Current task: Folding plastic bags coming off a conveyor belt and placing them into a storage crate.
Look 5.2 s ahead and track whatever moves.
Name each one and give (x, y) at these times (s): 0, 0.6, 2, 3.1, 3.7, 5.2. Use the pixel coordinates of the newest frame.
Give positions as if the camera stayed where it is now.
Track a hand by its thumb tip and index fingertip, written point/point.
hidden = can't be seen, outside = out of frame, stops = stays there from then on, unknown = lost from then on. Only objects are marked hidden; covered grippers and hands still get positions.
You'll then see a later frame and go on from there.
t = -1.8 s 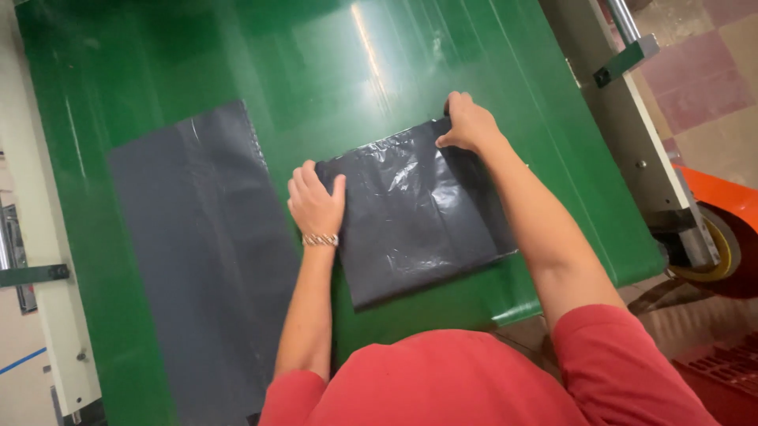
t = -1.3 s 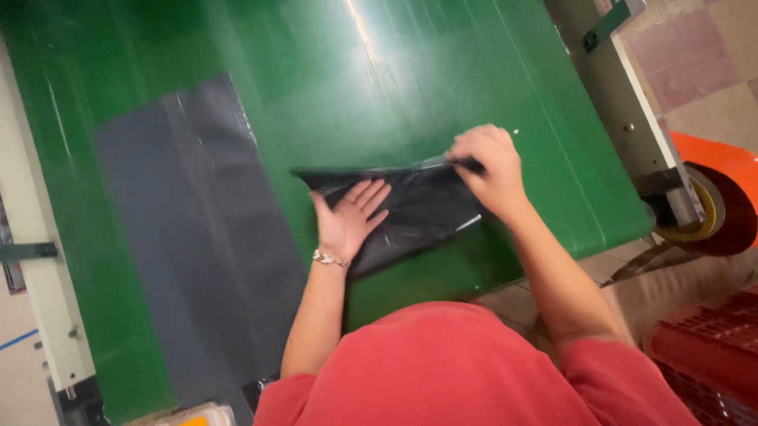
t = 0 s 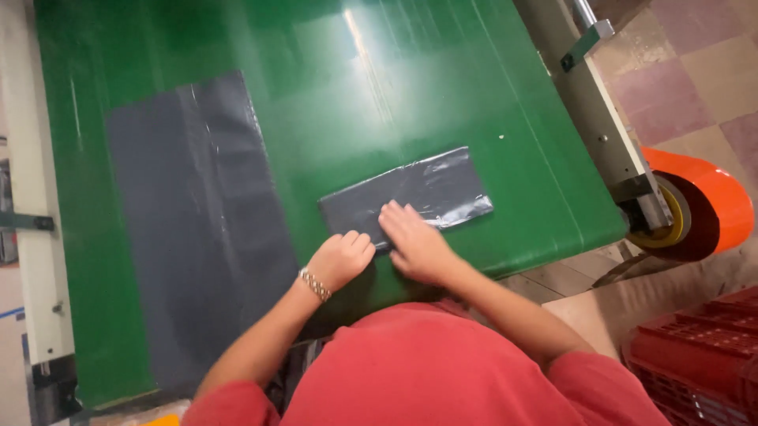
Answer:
dark gray plastic bag: (406, 199) (432, 198) stops
dark gray plastic bag: (199, 231) (199, 231) (204, 214) (232, 159) (204, 180) (260, 206)
left hand: (369, 253)/(363, 255) (401, 184)/(388, 189) (251, 354)/(225, 318) (110, 117)/(101, 118) (53, 157)/(110, 152) (206, 203)/(196, 214)
right hand: (395, 254)/(380, 218) (451, 210)/(445, 209) (256, 291)/(251, 289) (220, 92)/(227, 62) (213, 148)/(198, 145) (259, 214)/(257, 214)

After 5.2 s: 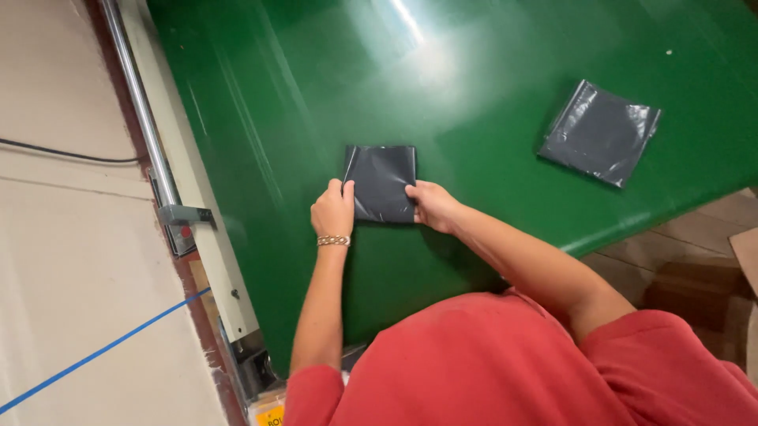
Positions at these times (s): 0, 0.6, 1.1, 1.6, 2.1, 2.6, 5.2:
dark gray plastic bag: (381, 183) (427, 175) (603, 124) (626, 116) (607, 124) (616, 146) hidden
left hand: (352, 183)/(341, 195) (401, 184)/(387, 179) (573, 103)/(553, 112) (597, 114)/(579, 90) (572, 130)/(568, 100) (610, 111)/(597, 96) unknown
right hand: (401, 188)/(397, 188) (439, 192)/(453, 160) (632, 141)/(676, 103) (615, 134)/(635, 99) (596, 138)/(599, 113) (641, 141)/(692, 86) (566, 177)/(558, 159)

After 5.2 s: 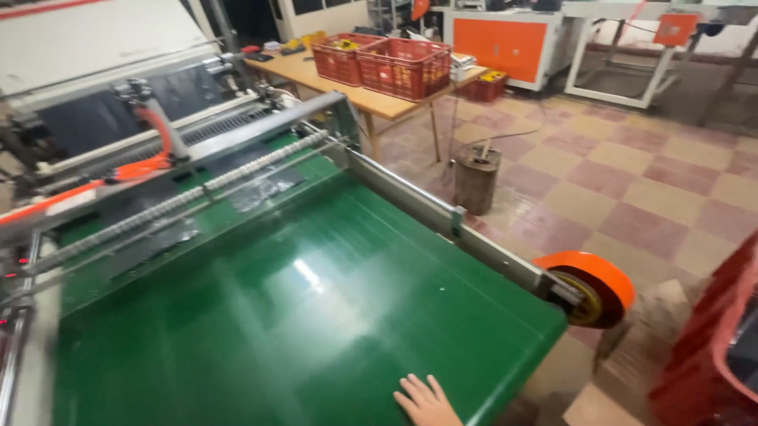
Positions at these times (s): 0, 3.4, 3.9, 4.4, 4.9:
dark gray plastic bag: hidden (368, 327) (375, 333) (378, 320) (384, 362)
right hand: (407, 406)/(395, 392) outside (476, 349)/(496, 335) (458, 316)/(459, 292) (493, 383)/(475, 369)

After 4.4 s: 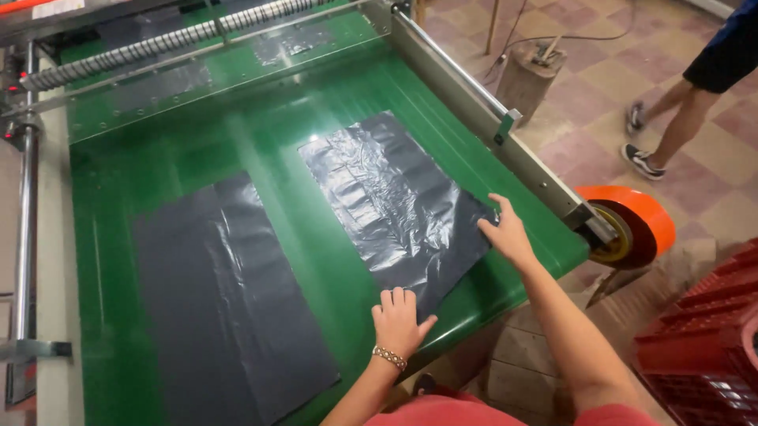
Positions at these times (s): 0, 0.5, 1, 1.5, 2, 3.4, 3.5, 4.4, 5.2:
dark gray plastic bag: (397, 211) (401, 253) (389, 254) (383, 250) (381, 247) (389, 259) (389, 264) (397, 291) (391, 288)
left hand: (431, 319)/(407, 304) (371, 351)/(368, 351) (319, 233)/(312, 237) (324, 231)/(306, 227) (372, 254)/(366, 250) (422, 249)/(422, 247) (418, 263)/(408, 248) (327, 278)/(334, 277) (385, 321)/(364, 282)
right hand: (481, 224)/(488, 201) (503, 293)/(487, 276) (409, 201)/(415, 194) (403, 194)/(410, 174) (399, 192)/(398, 178) (426, 204)/(427, 196) (431, 210)/(429, 202) (462, 301)/(454, 298) (421, 285)/(434, 250)

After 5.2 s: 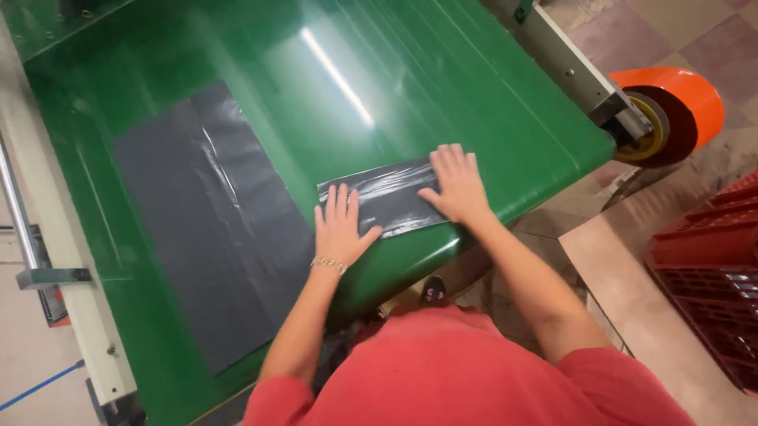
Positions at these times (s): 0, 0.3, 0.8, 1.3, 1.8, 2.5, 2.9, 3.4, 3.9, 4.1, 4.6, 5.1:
dark gray plastic bag: (385, 199) (406, 200) (429, 195) stops
dark gray plastic bag: (216, 225) (216, 225) (216, 225) (216, 225) (213, 240) (191, 239) (197, 242) (234, 231) (244, 217) (245, 214) (232, 241) (239, 240)
left hand: (380, 231)/(356, 193) (376, 254)/(375, 246) (402, 191)/(395, 197) (340, 301)/(308, 276) (302, 289)/(295, 287) (293, 333)/(259, 308) (210, 376)/(208, 360) (142, 244)/(138, 241) (161, 197)/(138, 193) (201, 203)/(198, 202) (138, 254)/(169, 244) (216, 296)/(211, 291)
right hand: (417, 193)/(431, 154) (390, 256)/(378, 224) (448, 208)/(446, 211) (351, 268)/(341, 250) (335, 276)/(308, 251) (280, 279)/(272, 289) (295, 290)/(286, 292) (269, 186)/(266, 177) (260, 153)/(261, 124) (259, 152)/(266, 141) (286, 231)/(274, 231) (296, 234)/(282, 230)

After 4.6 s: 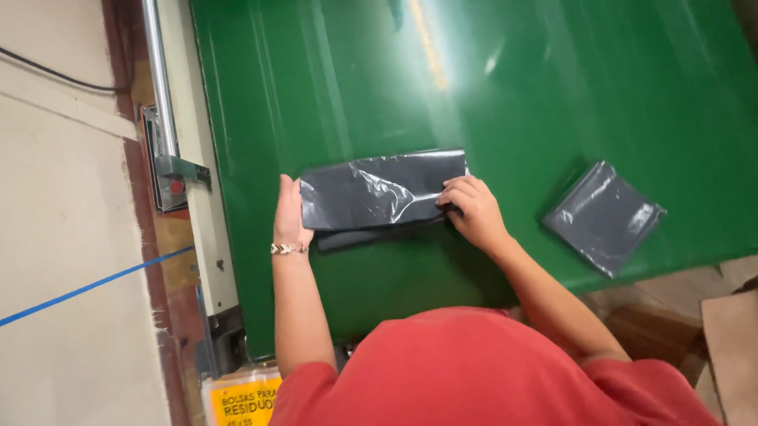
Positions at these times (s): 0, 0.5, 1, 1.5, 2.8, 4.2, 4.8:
dark gray plastic bag: (381, 195) (393, 199) (423, 246) (419, 210) (628, 223) outside hidden
left hand: (285, 177)/(314, 176) (348, 247)/(344, 240) (402, 222)/(408, 245) (401, 203)/(379, 196) (606, 198)/(588, 185) (683, 280)/(687, 264) (628, 278)/(626, 269)
right hand: (447, 206)/(442, 204) (457, 212)/(449, 204) (424, 282)/(412, 279) (436, 226)/(431, 220) (635, 251)/(678, 225) outside outside

